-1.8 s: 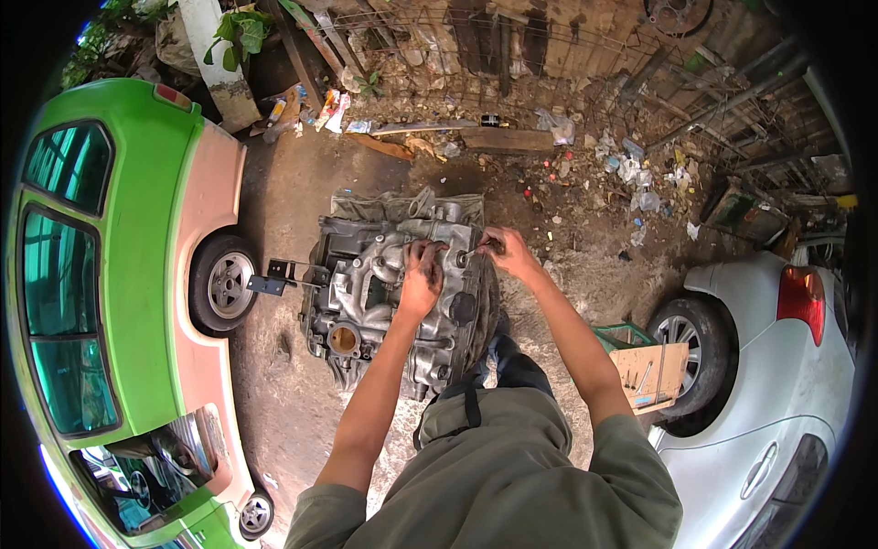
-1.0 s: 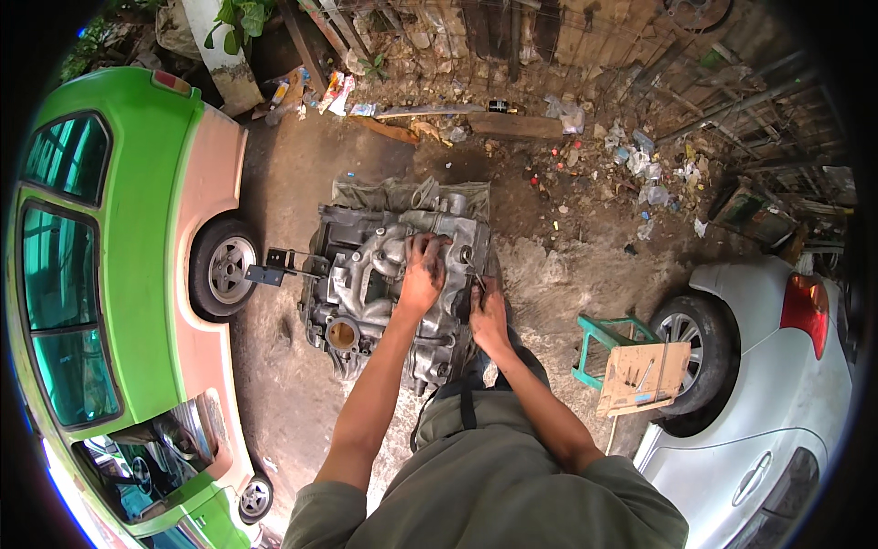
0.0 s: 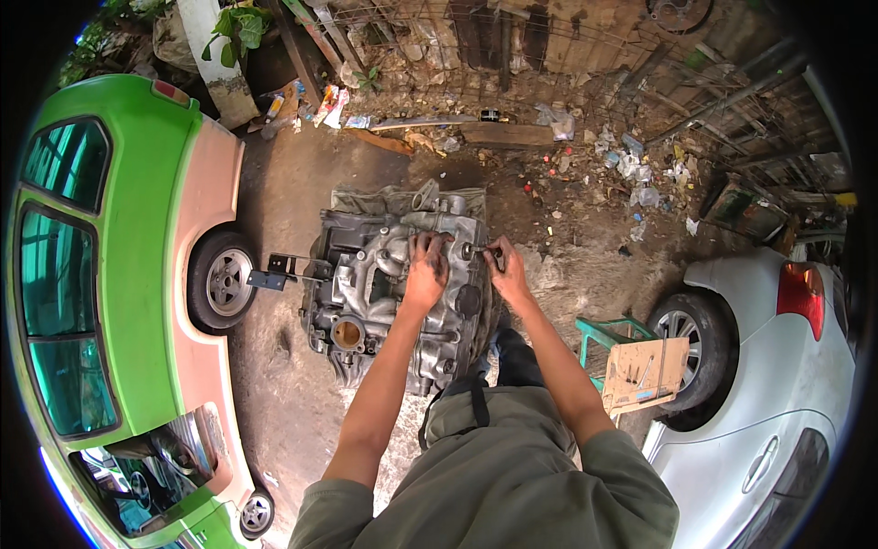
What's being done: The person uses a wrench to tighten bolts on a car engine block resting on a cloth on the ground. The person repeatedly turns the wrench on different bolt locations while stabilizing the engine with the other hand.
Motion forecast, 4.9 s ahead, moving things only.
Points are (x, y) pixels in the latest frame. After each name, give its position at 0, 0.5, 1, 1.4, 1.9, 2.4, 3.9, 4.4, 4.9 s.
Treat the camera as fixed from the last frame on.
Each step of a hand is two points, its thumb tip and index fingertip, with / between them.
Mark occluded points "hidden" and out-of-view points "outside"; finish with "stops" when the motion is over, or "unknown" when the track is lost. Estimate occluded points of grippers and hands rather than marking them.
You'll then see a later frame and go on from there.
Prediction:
small silver wrench: (487, 251) (488, 245) (485, 252) (487, 289) (489, 252) (490, 253) (506, 270) (493, 250) (487, 244)
right hand: (485, 252)/(491, 249) (485, 247)/(489, 239) (489, 267)/(489, 247) (487, 294)/(492, 287) (487, 256)/(486, 248) (485, 252)/(484, 247) (501, 271)/(504, 267) (481, 252)/(487, 249) (479, 248)/(485, 243)

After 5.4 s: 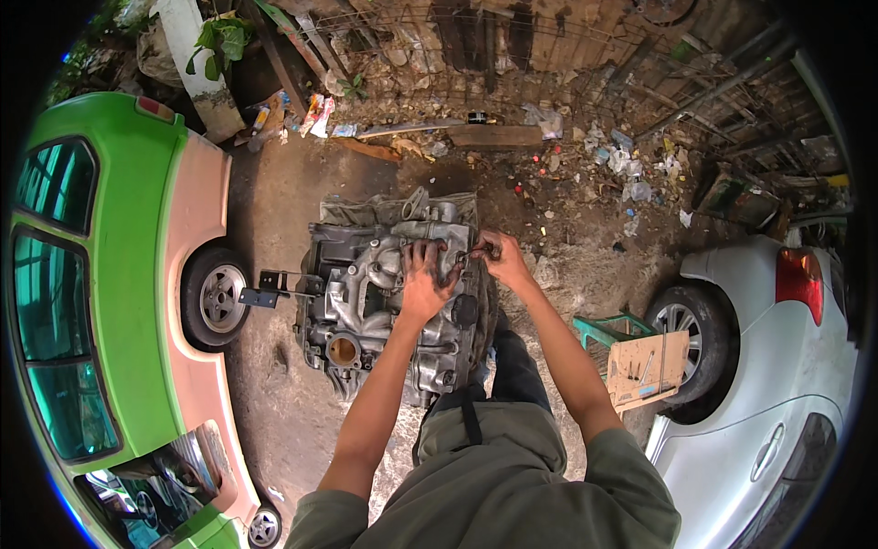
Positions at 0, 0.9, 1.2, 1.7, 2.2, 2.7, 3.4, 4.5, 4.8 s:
small silver wrench: (477, 253) (477, 250) (475, 254) (471, 285) (513, 263) (503, 272) (481, 249) (455, 254) (450, 256)
right hand: (486, 254)/(483, 249) (483, 253)/(481, 247) (483, 254)/(483, 249) (470, 284)/(481, 296) (513, 268)/(512, 265) (508, 283)/(506, 274) (493, 267)/(476, 254) (472, 251)/(455, 225) (468, 249)/(480, 216)

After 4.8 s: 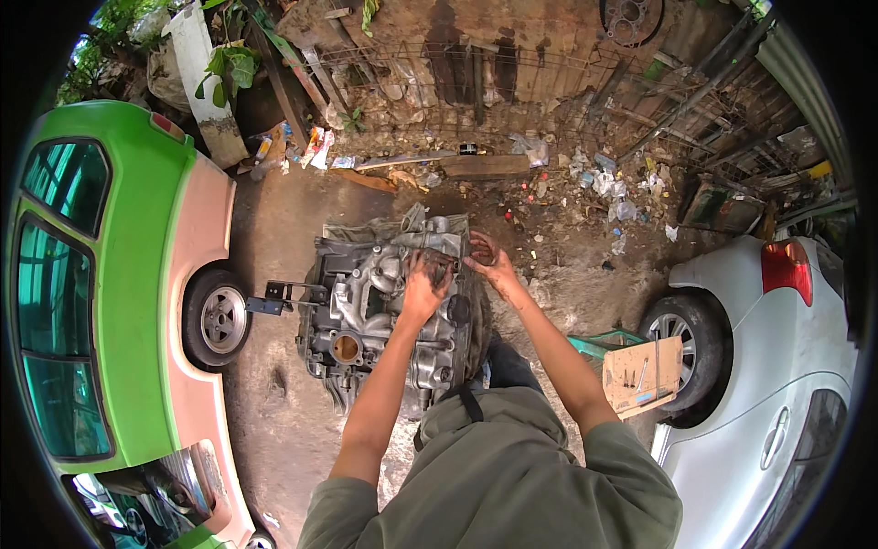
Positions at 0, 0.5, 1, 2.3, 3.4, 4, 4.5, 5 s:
small silver wrench: (444, 268) (442, 270) (446, 263) (448, 264) (450, 262) (450, 267) (446, 256) (447, 237)
left hand: (448, 272)/(445, 264) (448, 278)/(445, 264) (427, 241)/(440, 251) (441, 255)/(450, 269) (447, 262)/(453, 261) (448, 267)/(452, 263) (433, 235)/(445, 243) (439, 211)/(446, 221)
right hand: (461, 260)/(471, 231) (451, 269)/(458, 235) (448, 274)/(456, 240) (448, 274)/(456, 242) (467, 270)/(467, 272) (451, 275)/(467, 275) (452, 273)/(454, 235) (455, 285)/(452, 244)

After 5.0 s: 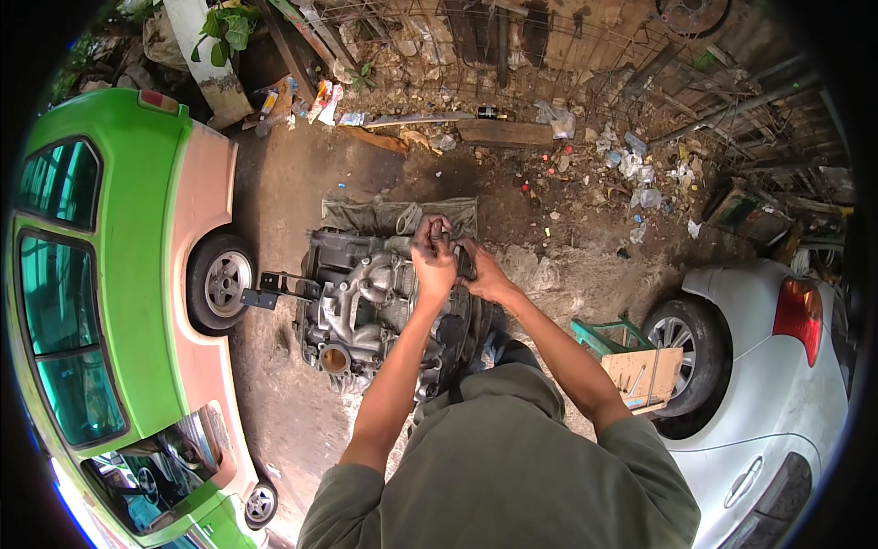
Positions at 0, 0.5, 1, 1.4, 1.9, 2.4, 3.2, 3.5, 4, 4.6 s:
small silver wrench: (444, 248) (450, 227) (449, 230) (444, 235) (444, 282) (440, 296) (442, 296) (439, 296) (443, 306) (521, 304)
left hand: (438, 219)/(446, 228) (450, 198)/(459, 205) (447, 201)/(453, 202) (440, 205)/(452, 210) (429, 272)/(444, 275) (438, 300)/(449, 302) (434, 293)/(445, 305) (433, 291)/(443, 304) (426, 294)/(443, 305) (468, 297)/(483, 310)
right hand: (454, 285)/(455, 240) (444, 279)/(453, 229) (443, 277)/(452, 230) (447, 277)/(452, 234) (447, 276)/(451, 233) (446, 277)/(451, 236) (452, 288)/(455, 243) (450, 286)/(456, 242) (460, 280)/(471, 242) (528, 310)/(519, 302)

